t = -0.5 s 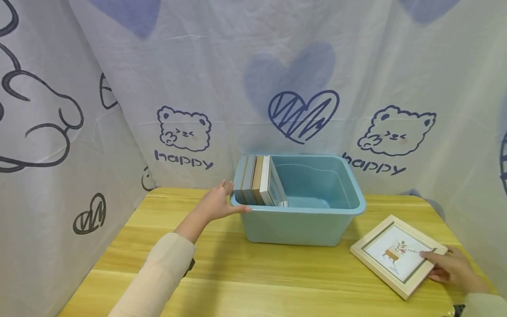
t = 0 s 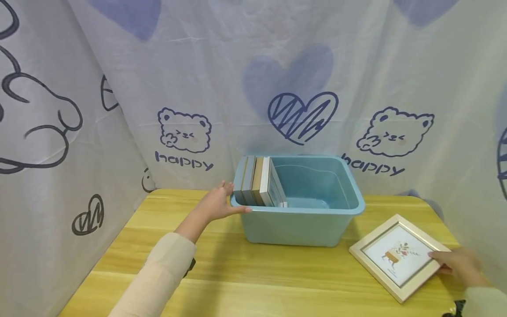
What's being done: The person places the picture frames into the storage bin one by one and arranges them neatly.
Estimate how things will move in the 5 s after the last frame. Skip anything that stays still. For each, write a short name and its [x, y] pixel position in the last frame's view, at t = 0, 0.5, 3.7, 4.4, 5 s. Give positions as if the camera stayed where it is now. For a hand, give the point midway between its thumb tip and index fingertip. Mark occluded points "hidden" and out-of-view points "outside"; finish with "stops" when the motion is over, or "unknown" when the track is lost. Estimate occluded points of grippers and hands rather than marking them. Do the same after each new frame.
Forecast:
cream wooden picture frame with plant print: [401, 251] [404, 246] hidden [350, 156] [323, 175]

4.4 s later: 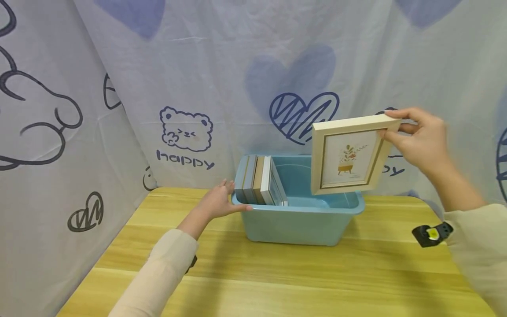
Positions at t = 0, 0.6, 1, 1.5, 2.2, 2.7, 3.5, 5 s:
cream wooden picture frame with plant print: [351, 156] [324, 175] [314, 185] [307, 191] [300, 193] [296, 190] [284, 185] [276, 183]
right hand: [373, 125] [340, 147] [328, 160] [317, 172] [306, 172] [299, 170] [275, 178] [271, 184]

